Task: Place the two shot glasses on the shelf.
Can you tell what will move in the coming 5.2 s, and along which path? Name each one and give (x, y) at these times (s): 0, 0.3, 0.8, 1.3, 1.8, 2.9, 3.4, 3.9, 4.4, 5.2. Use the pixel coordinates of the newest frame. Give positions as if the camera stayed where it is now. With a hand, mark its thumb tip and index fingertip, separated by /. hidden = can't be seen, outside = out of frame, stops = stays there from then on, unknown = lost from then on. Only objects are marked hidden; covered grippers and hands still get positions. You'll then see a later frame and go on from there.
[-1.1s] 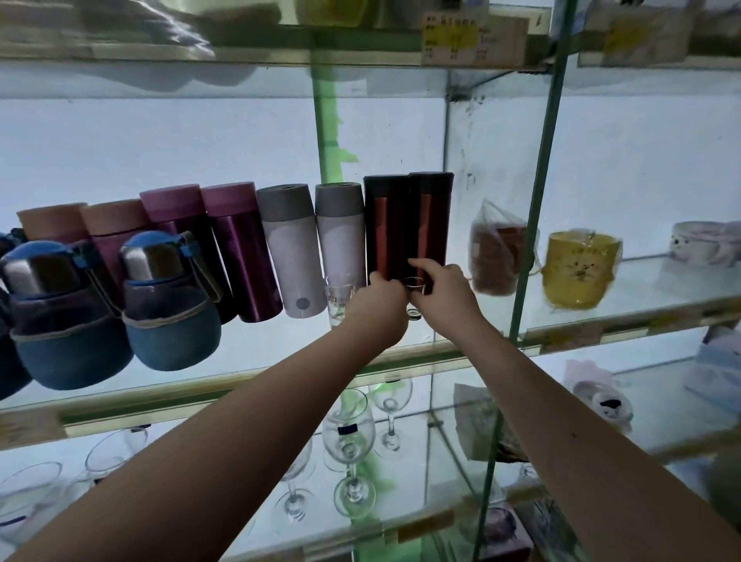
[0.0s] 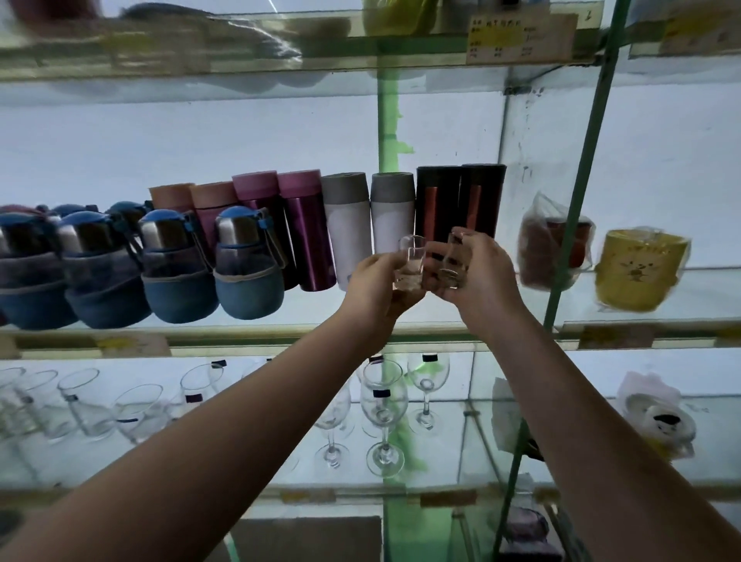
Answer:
small clear shot glass: (409, 263) (329, 270) (42, 341) outside outside (51, 458) (95, 449) (113, 446) (117, 448) (110, 450)
narrow clear shot glass: (454, 262) (372, 275) (91, 349) outside (49, 431) (92, 454) (119, 451) (164, 446) (165, 447) (156, 448)
left hand: (411, 266)/(414, 255) (326, 267)/(341, 263) (22, 346)/(63, 331) outside outside (69, 453)/(61, 457) (100, 456)/(96, 447) (116, 454)/(114, 444) (119, 456)/(118, 445) (83, 449)/(80, 436)
right hand: (457, 238)/(450, 228) (371, 252)/(362, 238) (95, 320)/(84, 307) outside (53, 403)/(46, 393) (94, 435)/(99, 417) (109, 445)/(137, 423) (154, 450)/(174, 429) (156, 451)/(175, 429) (134, 453)/(172, 433)

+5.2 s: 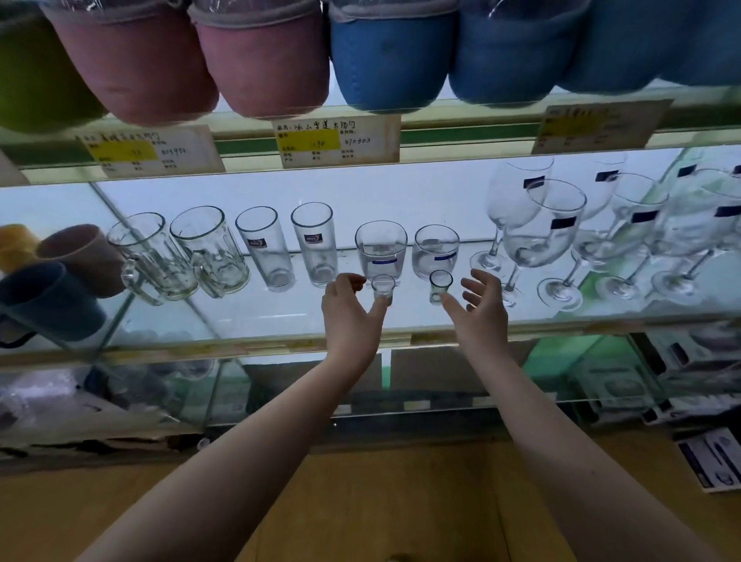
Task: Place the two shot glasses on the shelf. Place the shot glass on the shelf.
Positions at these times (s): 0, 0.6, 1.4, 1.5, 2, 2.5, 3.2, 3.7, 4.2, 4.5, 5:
larger clear shot glass: outside outside outside outside outside outside outside (340, 206) (321, 272) (320, 282) (326, 291)
left hand: (383, 289)/(362, 276) (714, 225)/(717, 214) outside outside outside outside outside (266, 212)/(254, 192) (275, 275)/(281, 257) (279, 284)/(284, 268) (290, 296)/(295, 283)
right hand: (441, 291)/(468, 269) outside outside outside outside outside outside (320, 202)/(340, 146) (312, 269)/(323, 240) (311, 287)/(325, 259) (318, 299)/(334, 272)

